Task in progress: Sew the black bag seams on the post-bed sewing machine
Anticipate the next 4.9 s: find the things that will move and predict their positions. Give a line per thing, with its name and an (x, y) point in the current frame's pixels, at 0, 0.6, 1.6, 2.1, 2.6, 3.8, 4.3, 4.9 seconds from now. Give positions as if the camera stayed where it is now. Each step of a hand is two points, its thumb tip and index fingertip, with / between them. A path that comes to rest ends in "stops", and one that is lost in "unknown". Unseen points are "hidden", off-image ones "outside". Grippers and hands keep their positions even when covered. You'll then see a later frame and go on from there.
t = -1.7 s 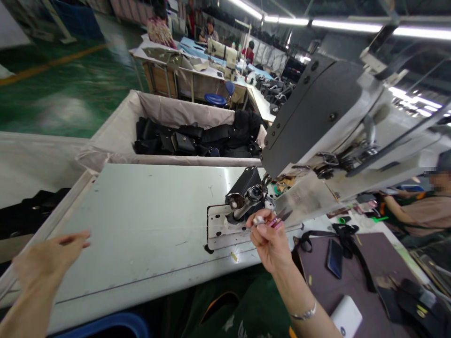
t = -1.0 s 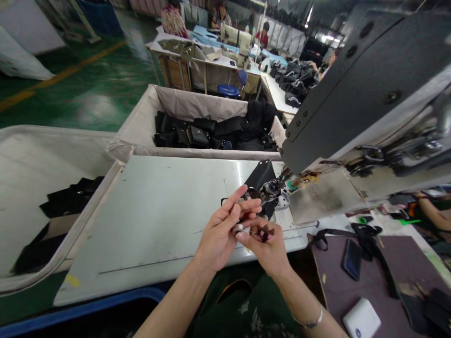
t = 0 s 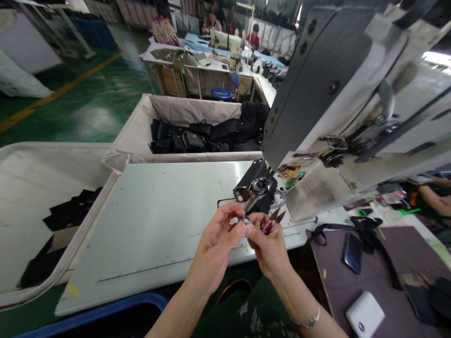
small metal bobbin case: (245, 222) (242, 224) (246, 231) (195, 197) (210, 204) hidden (274, 201) (264, 179)
pink thread snips: (272, 223) (293, 221) (283, 212) (255, 210) (226, 208) (294, 215) (283, 213) (272, 200)
left hand: (242, 223)/(242, 208) (243, 228)/(243, 222) (244, 232)/(249, 230) (190, 195)/(199, 199) (202, 201)/(210, 203) (258, 211)/(253, 231) (261, 203)/(270, 198) (259, 180)/(253, 185)
right hand: (243, 227)/(249, 223) (262, 214)/(266, 222) (254, 211)/(259, 217) (251, 222)/(247, 199) (211, 213)/(211, 207) (267, 216)/(277, 203) (264, 213)/(277, 213) (269, 192)/(261, 187)

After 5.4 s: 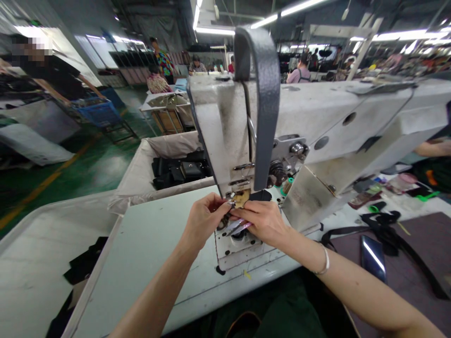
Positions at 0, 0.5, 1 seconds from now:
small metal bobbin case: (231, 203) (231, 204) (232, 212)
pink thread snips: (240, 226) (239, 227) (256, 222)
left hand: (230, 200)/(227, 205) (231, 202)/(228, 206) (221, 214)/(217, 214)
right hand: (235, 219)/(232, 213) (237, 221)/(232, 213) (243, 210)/(239, 208)

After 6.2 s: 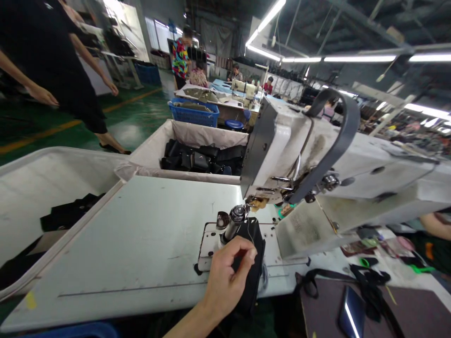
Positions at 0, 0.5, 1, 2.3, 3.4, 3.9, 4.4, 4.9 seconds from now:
pink thread snips: hidden hidden hidden (288, 256) (279, 279) (270, 278) (265, 303) outside
round metal bobbin cover: (222, 221) (222, 221) (222, 221) (224, 211) (241, 213) stops
left hand: (253, 252)/(254, 259) (267, 265)/(275, 263) (274, 288)/(279, 279) (228, 223)/(224, 210) (174, 247)/(171, 236) (130, 227)/(129, 217) (140, 290)/(148, 267) (141, 301)/(145, 286)

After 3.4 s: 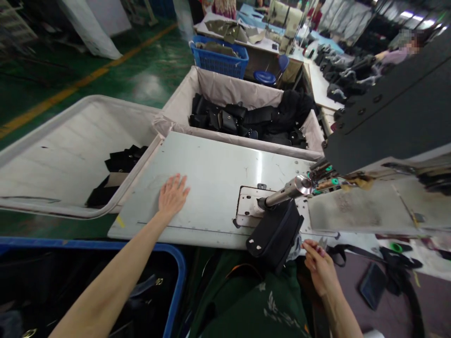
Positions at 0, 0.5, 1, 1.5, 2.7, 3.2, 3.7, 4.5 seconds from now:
pink thread snips: (319, 248) (310, 245) (303, 263) (290, 285) hidden hidden hidden (362, 297)
left hand: (217, 202)/(214, 193) (177, 179)/(175, 170) (192, 228)/(195, 213) (195, 237)/(196, 227) (284, 306)/(290, 285) (273, 298)/(277, 280) (267, 297)/(272, 282) (250, 239)/(245, 232)
right hand: (306, 245)/(306, 243) (297, 247)/(296, 244) (287, 264)/(289, 258) (273, 286)/(275, 277) unknown

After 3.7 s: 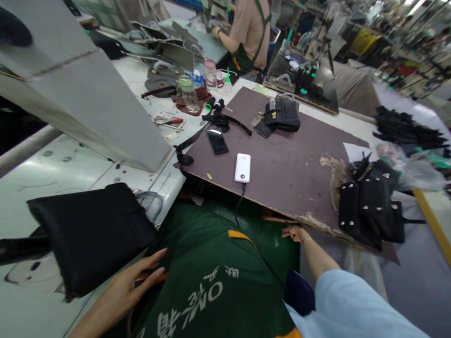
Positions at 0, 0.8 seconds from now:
left hand: (164, 270)/(168, 251) (35, 320)/(51, 312)
right hand: (281, 220)/(281, 223) (193, 164)/(196, 159)

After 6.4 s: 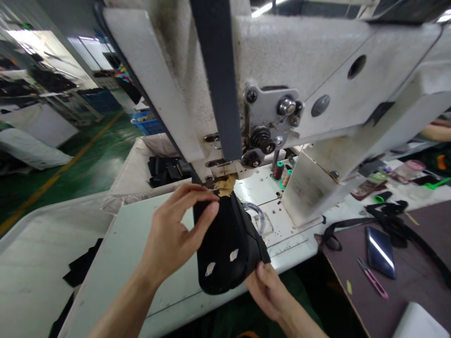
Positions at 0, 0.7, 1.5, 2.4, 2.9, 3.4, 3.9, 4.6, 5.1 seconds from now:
pink thread snips: (372, 279) (372, 279) (372, 279) (337, 248) (207, 264) hidden hidden hidden (254, 293)
black bag with metal studs: (229, 244) (226, 234) (223, 233) (222, 228) (224, 228) (224, 225) (224, 225) (225, 224) (230, 227)
left hand: (213, 206)/(216, 199) (234, 244)/(237, 228) (174, 240)/(171, 259) (223, 277)/(221, 240) (230, 269)/(220, 240) (234, 269)/(223, 239) (236, 266)/(225, 239) (236, 259)/(217, 249) (247, 253)/(229, 219)
right hand: (258, 268)/(241, 261) (255, 240)/(250, 239) (348, 257)/(347, 252) (342, 242)/(338, 239) (256, 225)/(244, 200) (253, 232)/(244, 222) (249, 234)/(244, 232) (251, 232)/(239, 225) (271, 266)/(253, 283)

